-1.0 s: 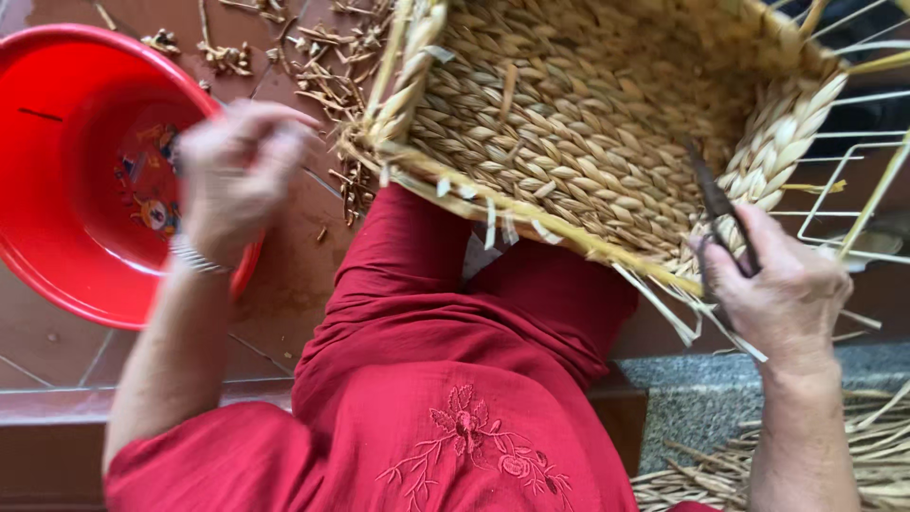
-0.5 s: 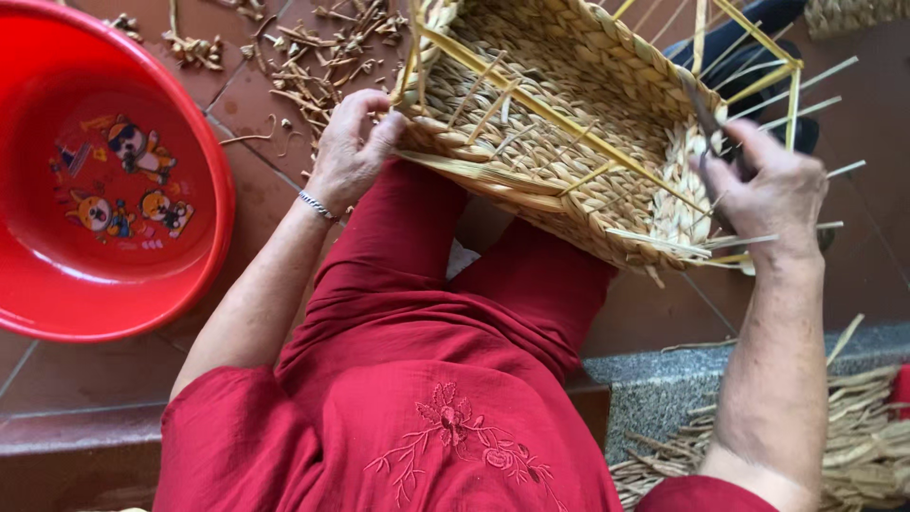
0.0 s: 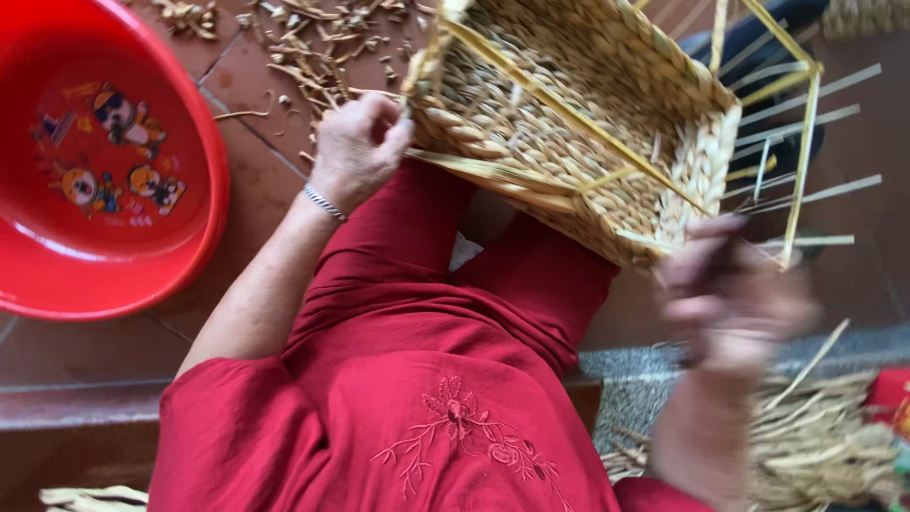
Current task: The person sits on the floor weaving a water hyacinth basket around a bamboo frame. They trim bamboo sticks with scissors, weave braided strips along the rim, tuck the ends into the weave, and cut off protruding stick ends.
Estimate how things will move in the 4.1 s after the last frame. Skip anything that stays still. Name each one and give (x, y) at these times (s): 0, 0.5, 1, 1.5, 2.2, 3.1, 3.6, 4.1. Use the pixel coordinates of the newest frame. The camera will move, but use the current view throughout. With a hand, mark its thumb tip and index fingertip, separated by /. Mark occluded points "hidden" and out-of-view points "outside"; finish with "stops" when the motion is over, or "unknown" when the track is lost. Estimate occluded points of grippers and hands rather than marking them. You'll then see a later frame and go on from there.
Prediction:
woven water hyacinth basket with frame: (580, 128) (593, 103) (587, 93) (587, 95) (584, 94) (591, 97) stops
dark metal scissors: (715, 263) (475, 166) (465, 154) (459, 153) (484, 182) (484, 174) (486, 177) (494, 175)
dried water hyacinth weaving strip: hidden (414, 98) (409, 91) (410, 94) (392, 91) (388, 82) (343, 107) (329, 53)
left hand: (408, 118)/(396, 118) (412, 113)/(406, 114) (412, 115)/(409, 113) (408, 118)/(408, 117) (401, 105)/(382, 76) (357, 72)/(368, 63) (269, 71)/(263, 66) (284, 41)/(271, 23)
right hand: (681, 285)/(696, 233) (476, 156)/(454, 166) (464, 141)/(440, 155) (454, 145)/(436, 155) (489, 180)/(464, 183) (486, 170)/(467, 177) (489, 177)/(472, 182) (497, 175)/(477, 178)

